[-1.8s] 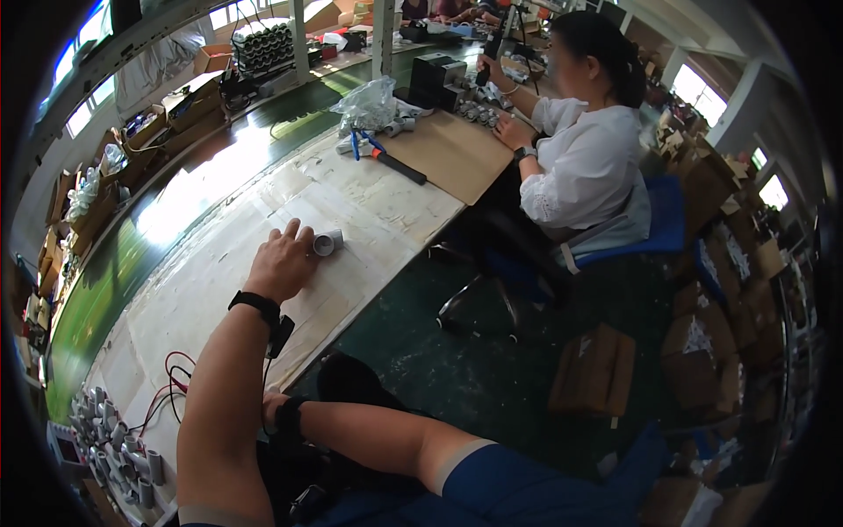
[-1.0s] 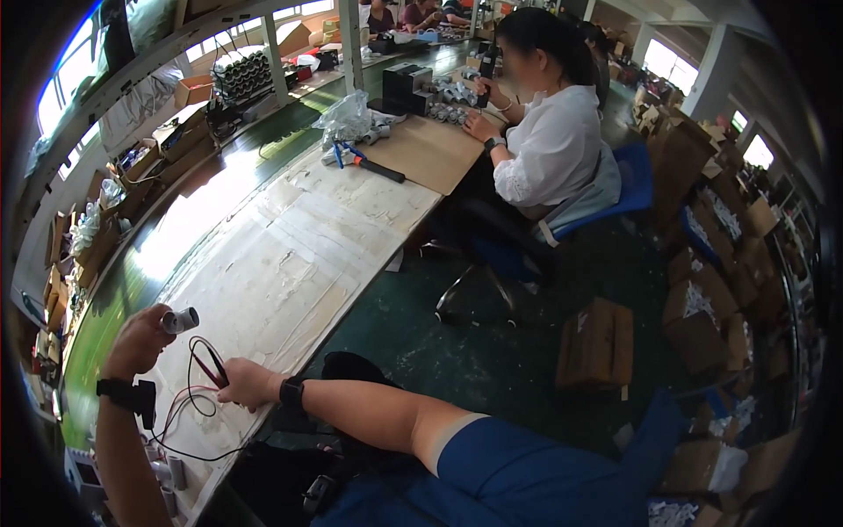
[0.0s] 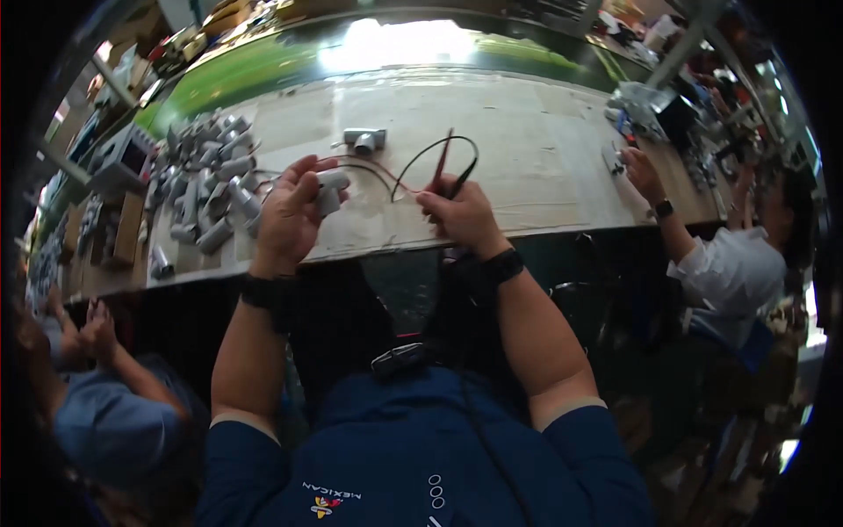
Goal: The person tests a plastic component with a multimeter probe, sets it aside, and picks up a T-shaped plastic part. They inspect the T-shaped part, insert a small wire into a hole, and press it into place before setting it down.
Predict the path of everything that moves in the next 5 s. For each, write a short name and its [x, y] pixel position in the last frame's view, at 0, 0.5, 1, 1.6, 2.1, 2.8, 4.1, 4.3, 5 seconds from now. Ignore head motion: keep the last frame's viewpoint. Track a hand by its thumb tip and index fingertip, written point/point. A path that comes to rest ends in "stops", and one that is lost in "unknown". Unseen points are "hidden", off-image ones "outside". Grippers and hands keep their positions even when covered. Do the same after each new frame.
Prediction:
red and black test probes: [447, 184] [444, 185] [400, 203] [400, 196] [370, 198] [365, 202] [353, 209] [338, 218] [430, 190]
gray plastic housing with wires: [329, 188] [316, 235] [322, 242] [312, 227] [315, 230] [317, 234] [309, 238] [295, 245] [229, 179]
left hand: [297, 172]/[311, 158] [283, 233]/[311, 207] [307, 219]/[316, 216] [327, 231]/[320, 222] [333, 241]/[321, 232] [336, 243]/[321, 240] [327, 247]/[316, 239] [317, 251]/[305, 244] [249, 193]/[241, 190]
right hand: [415, 195]/[418, 202] [416, 196]/[417, 200] [372, 216]/[374, 218] [369, 207]/[372, 210] [342, 211]/[346, 211] [339, 213]/[348, 217] [333, 219]/[345, 219] [326, 222]/[336, 222] [397, 194]/[399, 196]

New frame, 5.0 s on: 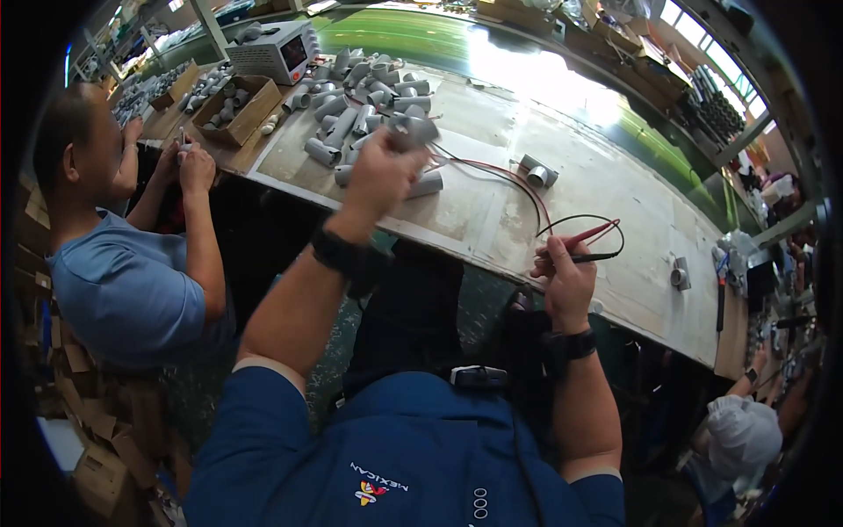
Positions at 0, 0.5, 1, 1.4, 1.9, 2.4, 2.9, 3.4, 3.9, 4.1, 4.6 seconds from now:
red and black test probes: [580, 249] [611, 259] [608, 255] [606, 253] [605, 253] [574, 234] [536, 230] [515, 233] [489, 239] stops
gray plastic housing with wires: [537, 171] [537, 171] [557, 179] [561, 182] [524, 224] [474, 275] [472, 283] stops
left hand: [426, 155]/[416, 147] [491, 140]/[498, 116] [531, 173]/[543, 165] [538, 176]/[553, 165] [572, 189]/[575, 177] [474, 272]/[466, 248] [475, 291]/[479, 265] [476, 292]/[480, 267] [461, 288]/[467, 265] stops
right hand: [553, 236]/[551, 238] [588, 252]/[589, 256] [587, 248]/[588, 251] [586, 248]/[588, 251] [586, 248]/[587, 251] [546, 230]/[543, 230] [506, 230]/[508, 227] [486, 235]/[489, 231] [470, 241]/[474, 237] [470, 240]/[475, 236] unknown

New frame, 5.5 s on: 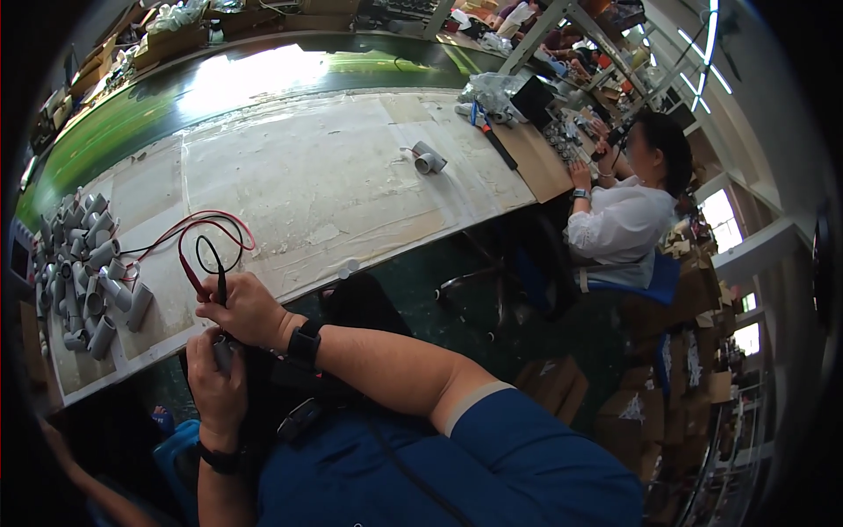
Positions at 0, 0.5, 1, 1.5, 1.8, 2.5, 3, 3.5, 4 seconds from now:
red and black test probes: [212, 290] [226, 270] [323, 225] [296, 230] [286, 229] [266, 225] [289, 220] [250, 309] [260, 240]
gray plastic housing with wires: [223, 353] [212, 360] [64, 307] hidden hidden hidden hidden hidden hidden
gray plastic housing with wires: [428, 158] [428, 158] [428, 158] [428, 158] [428, 158] [356, 215] [265, 300] [224, 318] [197, 331]
left hand: [233, 350]/[219, 331] [232, 357]/[199, 332] [60, 299]/[58, 311] [48, 262]/[38, 259] [358, 208]/[363, 170] [428, 179]/[421, 163] [280, 320]/[254, 258] [106, 220]/[81, 190] [207, 339]/[177, 301]
right hand: [201, 311]/[205, 304] [212, 284]/[214, 285] [294, 233]/[293, 234] [275, 247]/[276, 248] [283, 219]/[285, 218] [278, 234]/[276, 234] [269, 237]/[276, 235] [238, 317]/[237, 307] [230, 260]/[231, 258]

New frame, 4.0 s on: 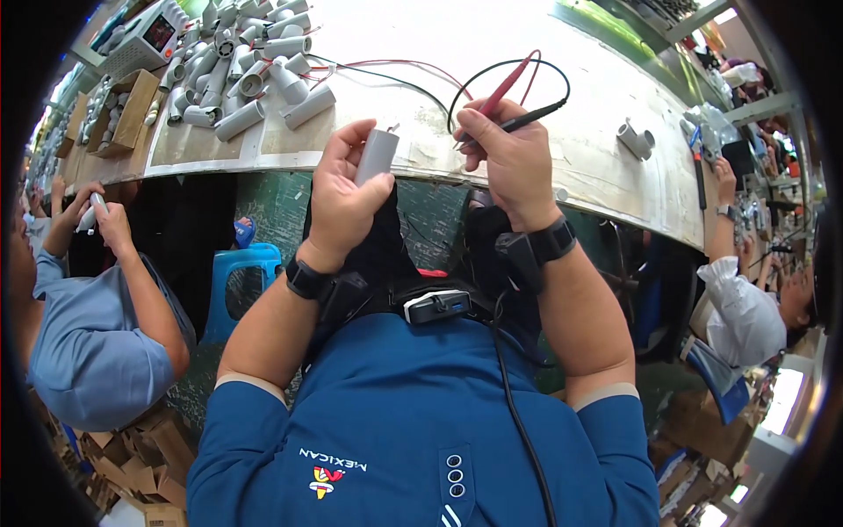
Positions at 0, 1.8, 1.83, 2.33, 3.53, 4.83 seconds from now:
red and black test probes: [506, 113] [428, 128] [430, 128] [422, 133] [419, 126] [518, 122]
gray plastic housing with wires: [375, 158] [385, 196] [385, 197] [383, 196] [385, 193] hidden
left hand: [384, 172]/[369, 119] [390, 211]/[397, 168] [392, 210]/[398, 168] [389, 209]/[395, 168] [391, 209]/[395, 168] [344, 115]/[333, 86]
right hand: [463, 112]/[461, 111] [388, 140]/[395, 134] [391, 140]/[397, 135] [389, 143]/[397, 140] [387, 136]/[393, 133] [490, 121]/[490, 123]

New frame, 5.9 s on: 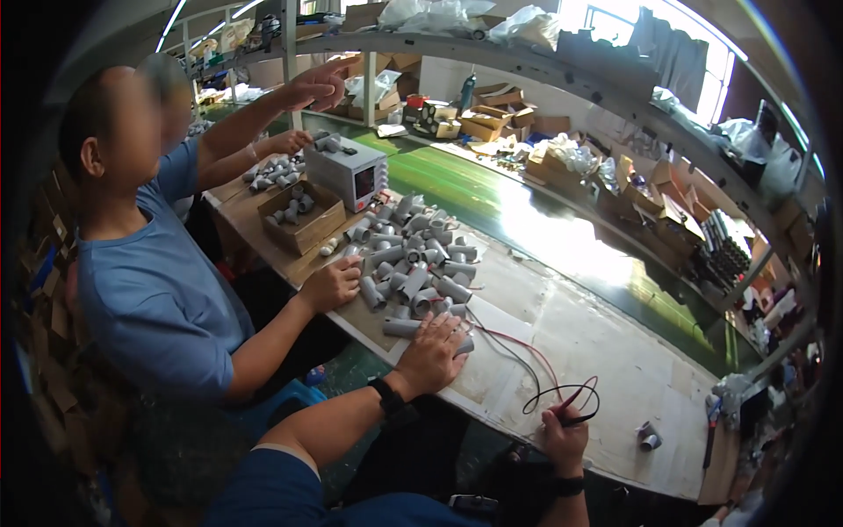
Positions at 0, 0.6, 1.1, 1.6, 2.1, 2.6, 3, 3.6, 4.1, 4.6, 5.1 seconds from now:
red and black test probes: [565, 415] [566, 414] [567, 414] [567, 414] [569, 413] [570, 408] [568, 414] [620, 361] [604, 372] stops

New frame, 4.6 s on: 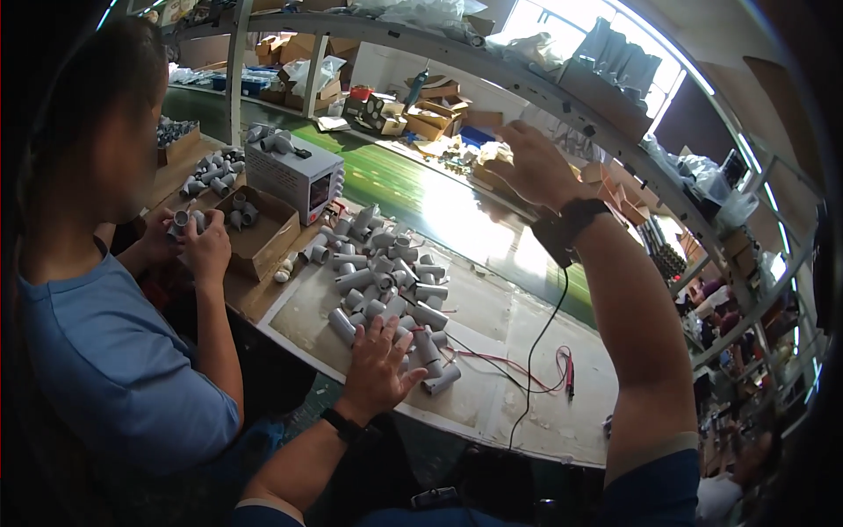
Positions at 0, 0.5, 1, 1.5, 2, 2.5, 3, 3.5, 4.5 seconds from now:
gray T-shaped part with tapered tip: hidden hidden [510, 32] [505, 251] [496, 354] [494, 377] [493, 384] [499, 390] [499, 388]
left hand: [424, 371]/[408, 337] [404, 366]/[390, 339] [402, 374]/[390, 349] [405, 362]/[401, 342] [491, 372]/[485, 355] [498, 395]/[493, 373] [497, 397]/[497, 381] [496, 405]/[502, 390] [502, 404]/[493, 372]
right hand: [489, 166]/[495, 135] [448, 68]/[467, 41] [493, 35]/[510, 10] [512, 265]/[522, 232] [505, 370]/[522, 335] [494, 392]/[487, 373] [500, 389]/[490, 379] [507, 401]/[504, 385] [505, 407]/[516, 384]

